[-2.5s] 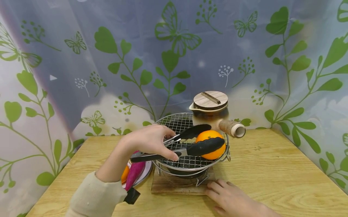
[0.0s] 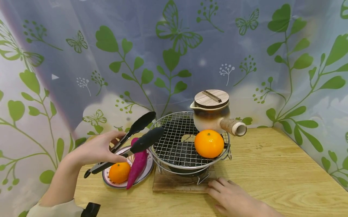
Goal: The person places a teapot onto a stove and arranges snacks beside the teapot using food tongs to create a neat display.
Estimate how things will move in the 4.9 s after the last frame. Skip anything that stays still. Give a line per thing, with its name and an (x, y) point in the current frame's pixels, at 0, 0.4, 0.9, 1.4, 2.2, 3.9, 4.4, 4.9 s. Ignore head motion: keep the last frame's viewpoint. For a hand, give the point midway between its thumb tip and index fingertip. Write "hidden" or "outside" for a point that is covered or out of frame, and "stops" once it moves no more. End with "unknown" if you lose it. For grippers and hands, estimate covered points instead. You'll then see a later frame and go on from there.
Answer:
black and steel food tongs: (125, 146) (112, 149) (106, 156) (102, 162) (98, 168) hidden (93, 182) (93, 183)
left hand: (129, 144) (119, 145) (112, 152) (108, 158) (102, 170) unknown

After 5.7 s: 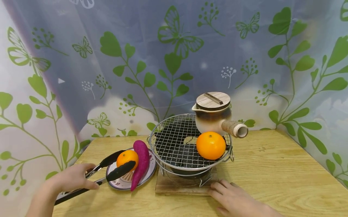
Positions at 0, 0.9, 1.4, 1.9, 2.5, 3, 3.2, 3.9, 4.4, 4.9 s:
black and steel food tongs: (98, 175) (101, 164) (104, 155) (111, 151) (126, 147) (136, 152) (139, 155) (145, 156) stops
orange: (127, 161) (134, 148) (137, 139) (147, 135) (162, 136) (173, 142) (176, 145) (181, 150) stops
left hand: (102, 172) (107, 160) (110, 151) (118, 147) (130, 145) (140, 149) (142, 151) (146, 153) stops

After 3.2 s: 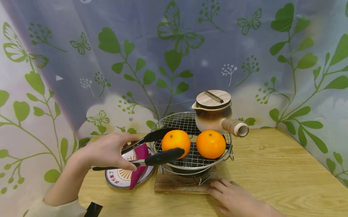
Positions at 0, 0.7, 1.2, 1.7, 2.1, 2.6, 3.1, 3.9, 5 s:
black and steel food tongs: (138, 154) (144, 155) (146, 155) (146, 155) (145, 155) (139, 154) (120, 151) (106, 152) (118, 171)
orange: (176, 144) (181, 148) stops
left hand: (141, 150) (145, 152) (147, 152) (147, 153) (146, 153) (140, 152) (124, 147) (109, 150) (122, 173)

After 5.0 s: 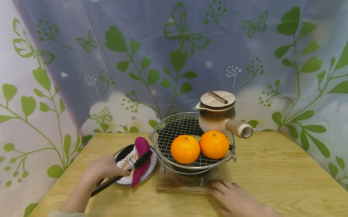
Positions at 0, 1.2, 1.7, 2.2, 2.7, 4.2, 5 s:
black and steel food tongs: (121, 169) (126, 169) (124, 170) (123, 170) (120, 166) (125, 136) (142, 131)
purple sweet potato: (142, 161) (141, 159) (140, 158) (139, 156) (137, 150) (149, 118) (168, 115)
left hand: (125, 171) (131, 173) (129, 174) (127, 174) (124, 171) (129, 141) (142, 137)

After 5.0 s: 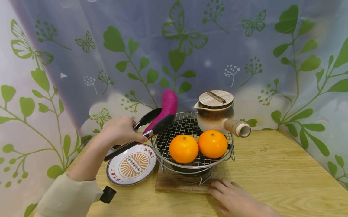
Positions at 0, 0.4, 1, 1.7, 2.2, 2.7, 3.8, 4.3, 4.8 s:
black and steel food tongs: (140, 131) (149, 132) (153, 133) (154, 134) (153, 133) (155, 135) (152, 135) (149, 137) (150, 137)
purple sweet potato: (166, 115) (174, 115) (178, 119) (180, 122) (180, 121) (180, 122) (177, 123) (178, 124) (177, 126)
left hand: (141, 137) (148, 137) (152, 137) (154, 138) (153, 138) (156, 138) (150, 139) (151, 142) (152, 138)

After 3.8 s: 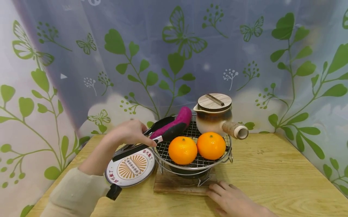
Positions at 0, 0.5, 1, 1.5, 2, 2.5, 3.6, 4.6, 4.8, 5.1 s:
black and steel food tongs: (151, 136) (148, 138) (149, 138) (147, 138) (134, 138) (120, 139) (99, 155) (91, 159) stops
left hand: (149, 140) (150, 143) (152, 139) (149, 138) (137, 137) (124, 144) (103, 152) (97, 159) (97, 160) (99, 162)

